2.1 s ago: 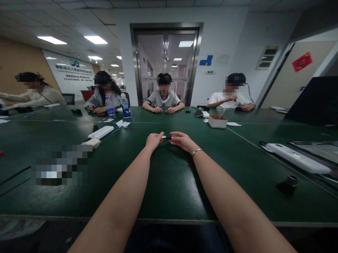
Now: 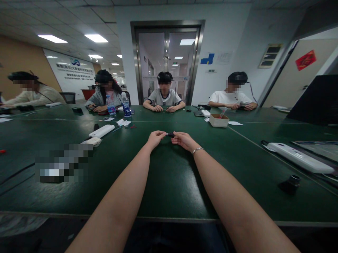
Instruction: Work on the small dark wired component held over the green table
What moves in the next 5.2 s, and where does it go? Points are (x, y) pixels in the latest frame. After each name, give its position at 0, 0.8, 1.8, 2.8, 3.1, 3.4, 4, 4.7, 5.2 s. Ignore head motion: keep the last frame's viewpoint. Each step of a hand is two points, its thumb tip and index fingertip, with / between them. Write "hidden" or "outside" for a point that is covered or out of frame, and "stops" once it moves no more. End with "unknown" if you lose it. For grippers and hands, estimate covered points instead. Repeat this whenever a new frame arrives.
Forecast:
left hand: (167, 134)/(166, 134) (165, 130)/(163, 140) (169, 136)/(167, 135) (167, 132)/(165, 139) (169, 139)/(166, 133) stops

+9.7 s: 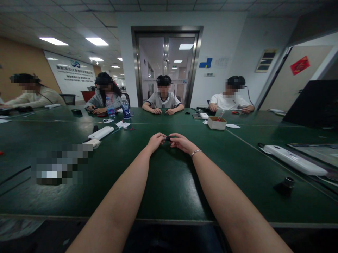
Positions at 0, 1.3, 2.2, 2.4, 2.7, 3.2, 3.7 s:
right hand: (170, 139)/(169, 136) (170, 139)/(170, 136) (170, 139)/(169, 135) (170, 139)/(170, 135) (170, 137)/(170, 136) (169, 136)/(171, 138) (166, 143)/(169, 144)

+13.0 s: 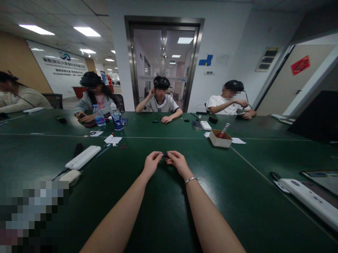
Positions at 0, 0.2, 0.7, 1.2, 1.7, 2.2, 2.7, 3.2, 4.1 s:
left hand: (162, 155)/(162, 154) (162, 153)/(162, 156) (159, 152)/(158, 162) (161, 155)/(160, 155) (161, 155)/(160, 157) (160, 154)/(158, 160) (160, 154)/(158, 160) (158, 152)/(159, 161) (158, 154)/(158, 156)

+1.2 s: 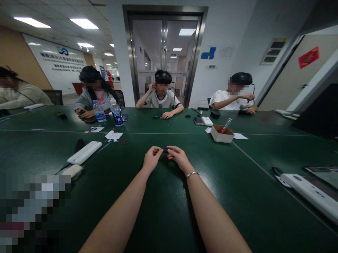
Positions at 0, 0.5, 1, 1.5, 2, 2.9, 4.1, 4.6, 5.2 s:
left hand: (162, 150)/(161, 150) (162, 150)/(161, 152) (161, 149)/(159, 155) (161, 149)/(159, 155) (159, 148)/(160, 157) (159, 149)/(159, 151) (161, 149)/(161, 152) (160, 148)/(160, 155) (160, 148)/(160, 158)

